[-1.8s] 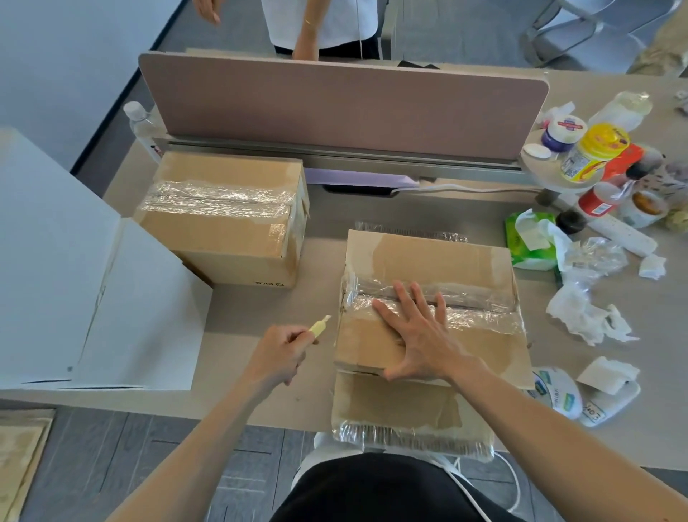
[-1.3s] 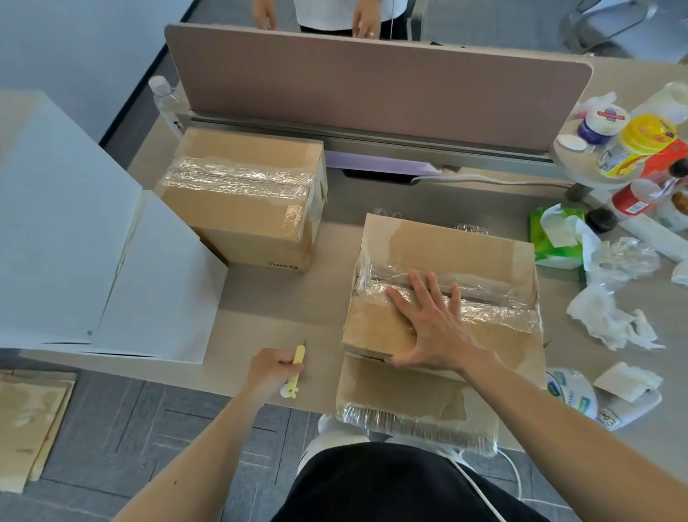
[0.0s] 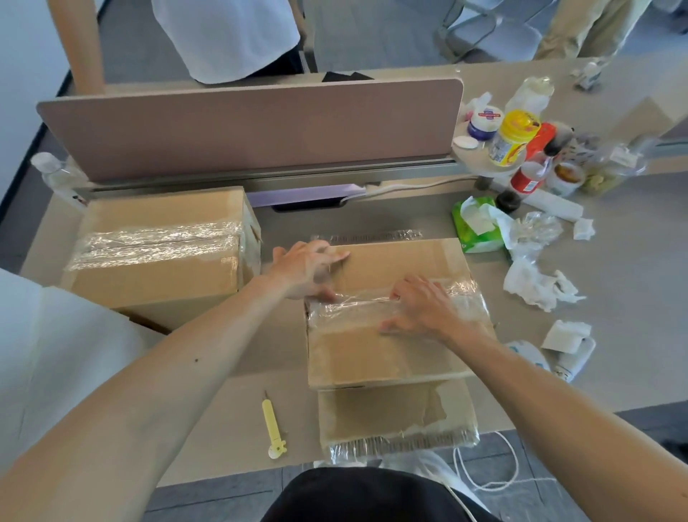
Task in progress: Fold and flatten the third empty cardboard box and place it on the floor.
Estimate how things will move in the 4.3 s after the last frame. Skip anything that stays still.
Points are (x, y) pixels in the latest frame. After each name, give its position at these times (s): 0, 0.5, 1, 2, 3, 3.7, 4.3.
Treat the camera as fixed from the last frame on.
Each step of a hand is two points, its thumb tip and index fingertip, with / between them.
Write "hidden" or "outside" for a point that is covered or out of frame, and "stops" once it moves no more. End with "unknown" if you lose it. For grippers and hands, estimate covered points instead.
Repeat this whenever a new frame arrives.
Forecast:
brown PICO cardboard box with slit tape: (392, 321) (393, 318) (400, 313) (398, 309) (393, 316) (414, 317) (403, 319)
left hand: (338, 297)/(346, 250) (331, 285)/(337, 243) (340, 276)/(340, 232) (337, 207)/(325, 206) (390, 306)/(376, 292) (324, 290)/(320, 287) (305, 273)/(279, 258)
right hand: (375, 327)/(390, 296) (385, 321)/(407, 299) (439, 341)/(449, 340) (431, 328)/(461, 298) (402, 305)/(392, 269) (461, 260)/(448, 234) (518, 294)/(556, 260)

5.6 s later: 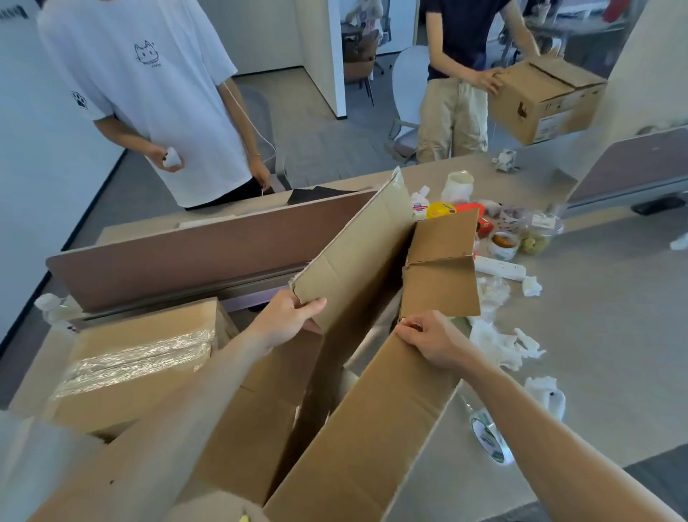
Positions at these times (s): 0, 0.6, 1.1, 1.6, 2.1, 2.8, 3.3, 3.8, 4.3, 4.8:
brown PICO cardboard box with slit tape: (344, 377) (356, 390) (359, 396) (367, 378) (372, 388) (358, 410) (359, 401) (359, 387) (360, 394) (360, 399)
left hand: (325, 299)/(332, 302) (362, 325)/(361, 324) (356, 333)/(358, 325) (349, 323)/(349, 310) (312, 367)/(318, 360) (292, 412)/(284, 408) (315, 338)/(303, 327) (333, 322)/(319, 306) (332, 324)/(318, 307) (326, 374)/(315, 359)
right hand: (395, 322)/(398, 345) (384, 323)/(381, 322) (370, 347)/(379, 330) (412, 306)/(416, 286) (348, 361)/(346, 331) (377, 414)/(370, 384) (376, 339)/(377, 325) (366, 316)/(372, 297) (367, 316)/(370, 298) (382, 362)/(389, 342)

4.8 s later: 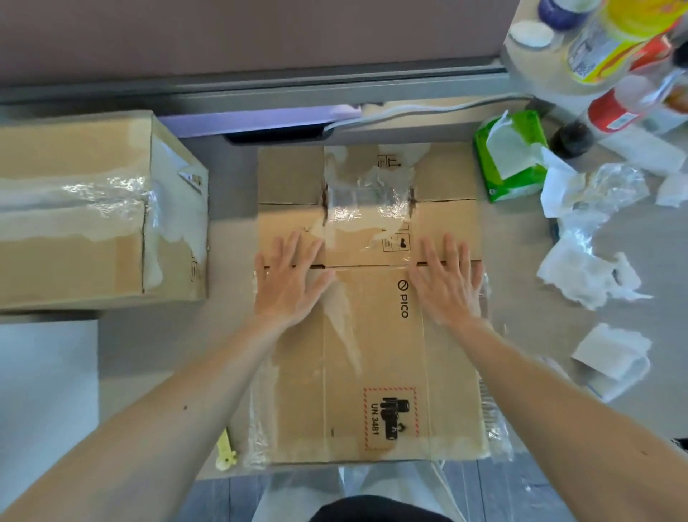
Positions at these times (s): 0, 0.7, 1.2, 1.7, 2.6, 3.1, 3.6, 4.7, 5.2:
left hand: (330, 269)/(317, 240) (333, 271)/(318, 239) (333, 315)/(316, 272) (362, 403)/(333, 337) (276, 277)/(252, 276) (268, 245)/(259, 258) (235, 231)/(239, 255) unknown
right hand: (413, 265)/(428, 237) (409, 267)/(426, 237) (419, 317)/(434, 277) (399, 388)/(428, 341) (435, 292)/(452, 279) (454, 249)/(463, 262) (516, 234)/(512, 249) unknown

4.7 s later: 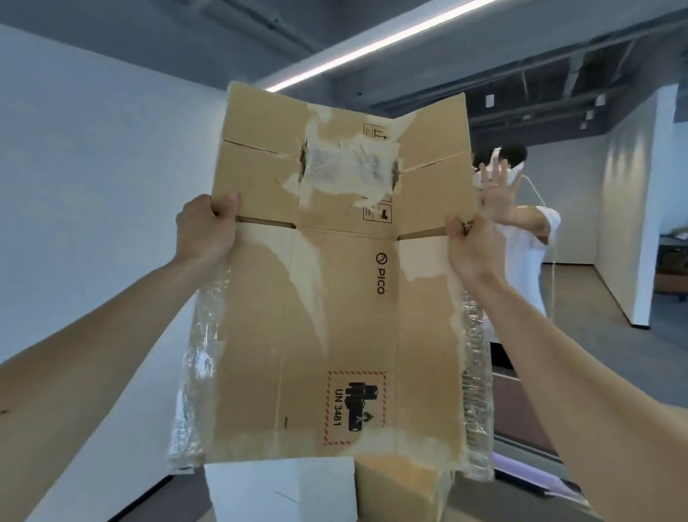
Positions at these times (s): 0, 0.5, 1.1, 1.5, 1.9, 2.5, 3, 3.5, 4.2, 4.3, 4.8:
brown PICO cardboard box with slit tape: (342, 280) (23, 311) outside outside outside outside outside outside outside stops
left hand: (229, 189)/(225, 216) outside outside outside outside outside outside outside outside outside (37, 474)/(36, 479)
right hand: (454, 212)/(457, 225) (149, 220)/(167, 235) (25, 294)/(45, 302) (42, 372)/(53, 377) (39, 445)/(44, 449) outside outside outside outside outside (71, 463)/(73, 476)

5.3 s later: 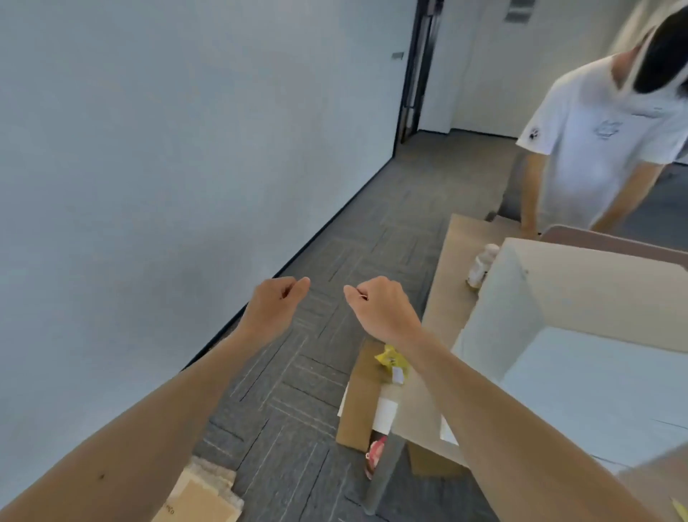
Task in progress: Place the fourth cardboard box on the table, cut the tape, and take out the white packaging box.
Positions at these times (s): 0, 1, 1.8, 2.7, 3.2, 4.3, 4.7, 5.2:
brown cardboard box sealed with clear tape: hidden outside (624, 332) (674, 355) outside outside outside outside
left hand: (306, 279)/(284, 301) outside (588, 299)/(568, 284) (630, 324)/(619, 313) outside outside outside outside
right hand: (349, 286)/(373, 311) outside (659, 340)/(665, 323) outside outside outside outside outside

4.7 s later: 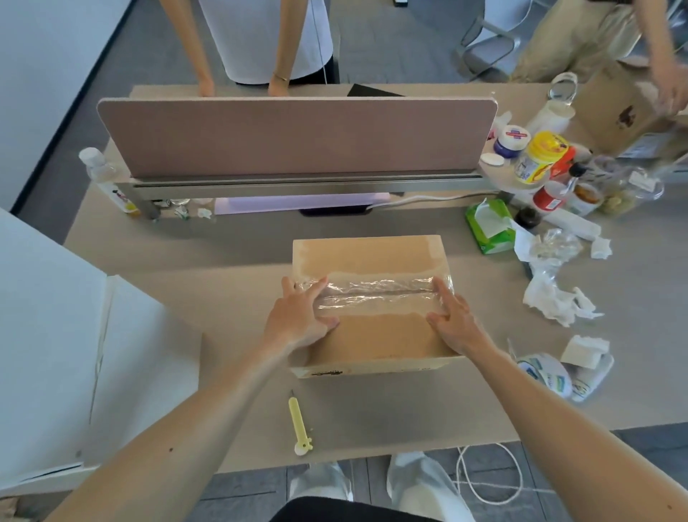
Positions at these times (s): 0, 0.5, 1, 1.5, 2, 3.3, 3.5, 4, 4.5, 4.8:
yellow utility knife: (299, 424) (299, 424) (295, 425) (262, 315) (341, 280) (311, 299) (308, 301) (313, 299) (328, 300) (341, 300)
left hand: (338, 320)/(325, 276) (286, 356)/(282, 355) (302, 406)/(289, 416) (260, 306)/(258, 309) (337, 269)/(336, 273) (319, 321)/(301, 272) stops
right hand: (428, 314)/(434, 279) (382, 302)/(377, 272) (375, 306)/(374, 275) (358, 289)/(355, 281) (342, 265)/(324, 281) (312, 298)/(319, 298) (308, 299)/(321, 300) (315, 295)/(324, 295) (326, 297)/(338, 297) (340, 297)/(352, 299)

